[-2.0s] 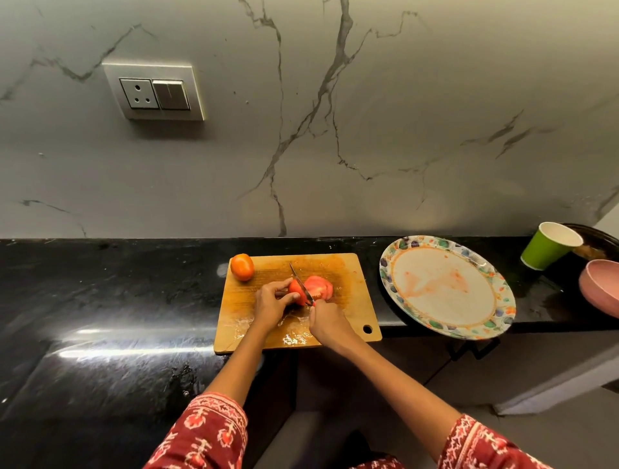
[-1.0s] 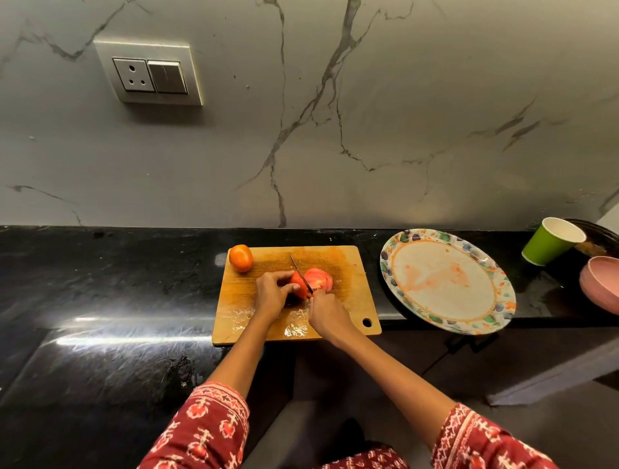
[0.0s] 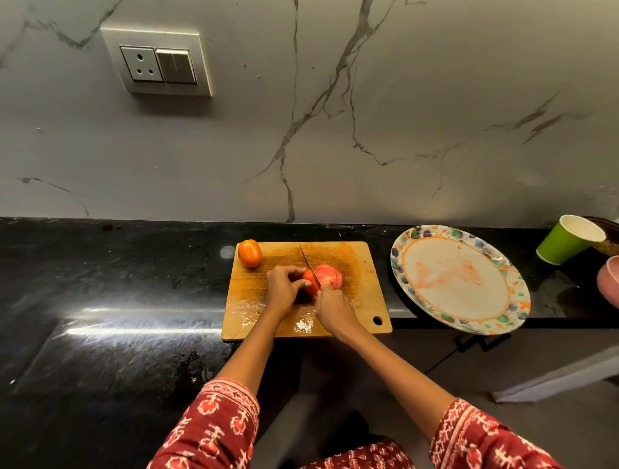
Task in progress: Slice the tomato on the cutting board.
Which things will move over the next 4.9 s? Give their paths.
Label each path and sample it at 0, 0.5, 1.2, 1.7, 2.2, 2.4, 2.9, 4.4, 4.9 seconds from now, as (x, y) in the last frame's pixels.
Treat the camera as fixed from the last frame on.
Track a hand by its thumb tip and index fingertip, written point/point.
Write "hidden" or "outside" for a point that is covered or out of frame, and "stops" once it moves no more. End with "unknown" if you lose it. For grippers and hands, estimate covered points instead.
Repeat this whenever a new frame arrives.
red-handled knife: (314, 277) (313, 277) (311, 277) (310, 280) (316, 297) (319, 305) (319, 304) (343, 288) (315, 264)
partly cut red tomato: (309, 281) (308, 280) (308, 280) (306, 280) (306, 281) (307, 283) (307, 285) (306, 288) (306, 295)
left hand: (309, 282)/(304, 269) (308, 282)/(303, 270) (307, 283)/(303, 271) (305, 283)/(302, 271) (303, 282)/(299, 271) (303, 283)/(301, 273) (309, 287)/(302, 268) (306, 299)/(295, 279) (309, 313)/(299, 277)
right hand: (320, 290)/(322, 290) (318, 288)/(320, 290) (310, 296)/(316, 294) (315, 298)/(317, 296) (329, 314)/(325, 310) (334, 319)/(329, 309) (335, 321)/(331, 311) (360, 303)/(357, 303) (322, 283)/(318, 281)

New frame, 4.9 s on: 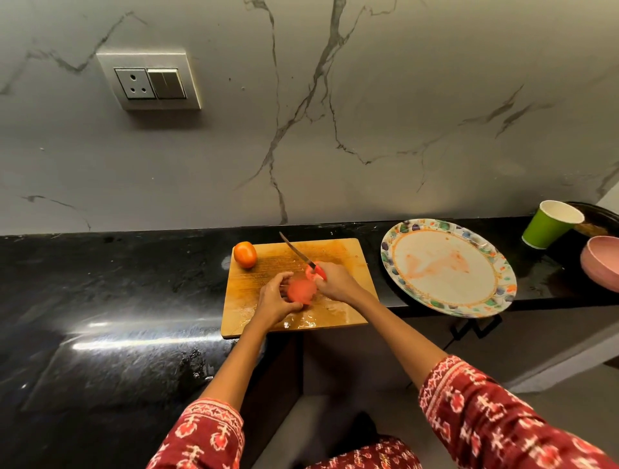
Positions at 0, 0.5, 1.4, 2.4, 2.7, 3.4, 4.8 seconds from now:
red-handled knife: (307, 260) (314, 254) (314, 243) (302, 269) (303, 269) (307, 279) (303, 278)
left hand: (303, 306)/(293, 274) (299, 308)/(291, 276) (294, 301)/(281, 272) (294, 290)/(285, 275) stops
right hand: (314, 277)/(310, 276) (317, 271)/(317, 272) (317, 262)/(319, 257) (297, 295)/(302, 296) (298, 295)/(301, 297) (312, 291)/(308, 306) (307, 289)/(307, 298)

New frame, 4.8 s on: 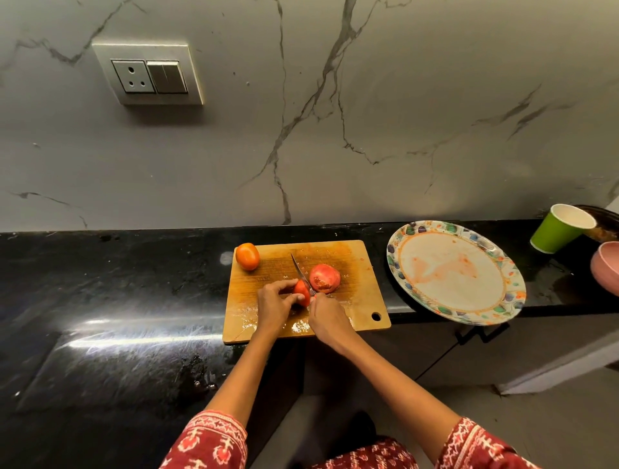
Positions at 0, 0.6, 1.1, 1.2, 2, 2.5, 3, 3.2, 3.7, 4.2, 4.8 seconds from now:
red-handled knife: (308, 283) (309, 289) (310, 293) (309, 288) (306, 295) (304, 299) (307, 305) (304, 303) (305, 303) (314, 314) (323, 301)
left hand: (301, 296)/(295, 279) (301, 297)/(297, 282) (301, 296)/(298, 282) (301, 296)/(298, 282) (300, 296)/(297, 282) (299, 293)/(295, 280) (298, 293)/(294, 280) (298, 294)/(294, 281) (299, 293)/(293, 273) (297, 288)/(286, 272) (291, 288)/(283, 271)
right hand: (313, 295)/(312, 304) (314, 301)/(313, 307) (314, 305)/(312, 315) (313, 301)/(310, 312) (310, 308)/(310, 317) (310, 310)/(311, 313) (314, 323)/(314, 318) (311, 312)/(310, 312) (310, 310)/(310, 312) (324, 329)/(324, 328) (330, 310)/(332, 321)

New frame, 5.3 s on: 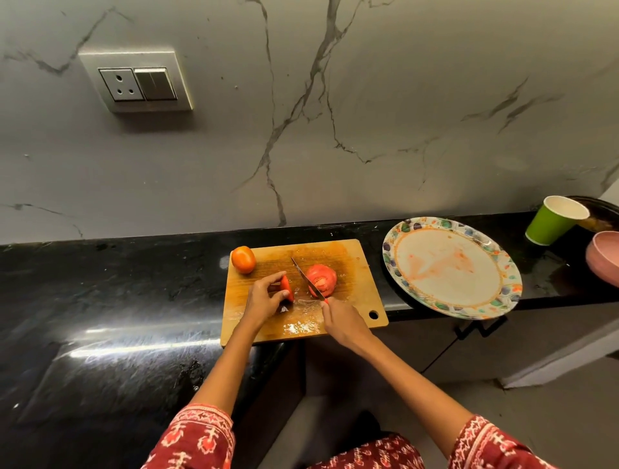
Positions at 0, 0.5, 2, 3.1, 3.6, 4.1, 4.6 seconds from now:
red-handled knife: (315, 289) (316, 287) (304, 300) (299, 303) (299, 295) stops
left hand: (286, 292)/(283, 270) (287, 314)/(272, 271) (299, 299)/(291, 278) (293, 302)/(285, 282) stops
right hand: (323, 302)/(325, 315) (323, 299)/(326, 313) (311, 310)/(312, 314) (307, 315)/(307, 314) (305, 306)/(306, 314) (306, 304)/(306, 312) (300, 300)/(303, 309)

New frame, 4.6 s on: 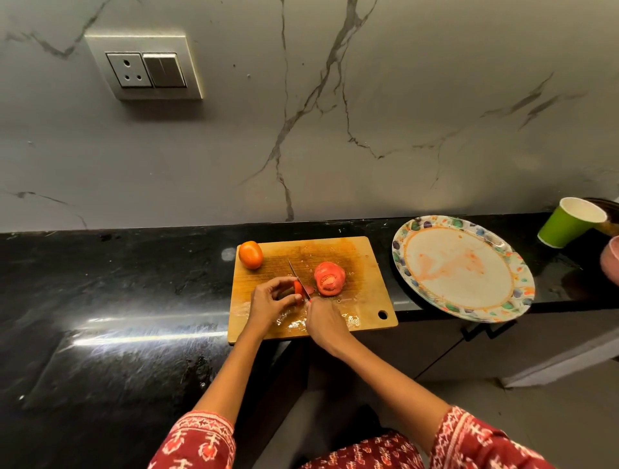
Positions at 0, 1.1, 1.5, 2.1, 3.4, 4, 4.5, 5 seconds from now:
left hand: (300, 298)/(298, 279) (292, 293)/(289, 274) (293, 288)/(290, 271) (301, 293)/(300, 277) (294, 290)/(295, 287) (301, 291)/(298, 292) (298, 294)/(298, 296) (291, 287)/(295, 293)

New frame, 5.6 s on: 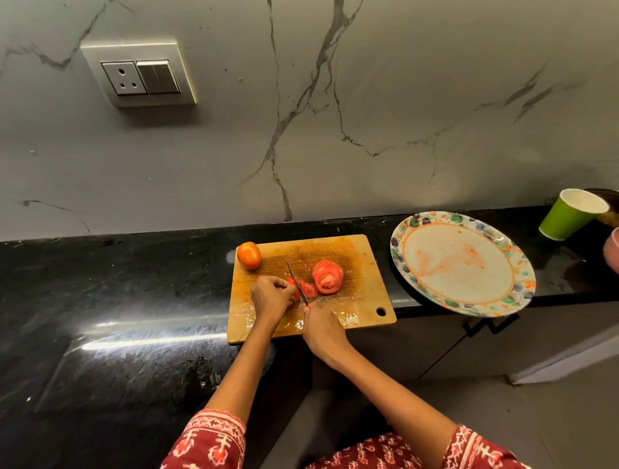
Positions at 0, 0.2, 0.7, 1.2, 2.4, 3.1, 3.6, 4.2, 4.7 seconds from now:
red-handled knife: (302, 294) (301, 293) (300, 287) (300, 289) (307, 291) (312, 292) (310, 288) (302, 286) (292, 283)
partly cut red tomato: (293, 288) (293, 288) (294, 286) (293, 288) (282, 287) (280, 298) (278, 295) (283, 309) (288, 302)
left hand: (293, 286)/(294, 289) (292, 285)/(294, 289) (294, 286)/(296, 288) (291, 286)/(293, 288) (277, 285)/(277, 286) (284, 309)/(281, 287) (290, 306)/(279, 287) (277, 320)/(278, 293) (287, 313)/(287, 291)
right hand: (307, 304)/(309, 311) (307, 304)/(308, 310) (305, 298)/(308, 304) (306, 302)/(309, 306) (314, 303)/(317, 309) (318, 305)/(318, 316) (317, 300)/(315, 312) (299, 312)/(300, 288) (288, 317)/(287, 294)

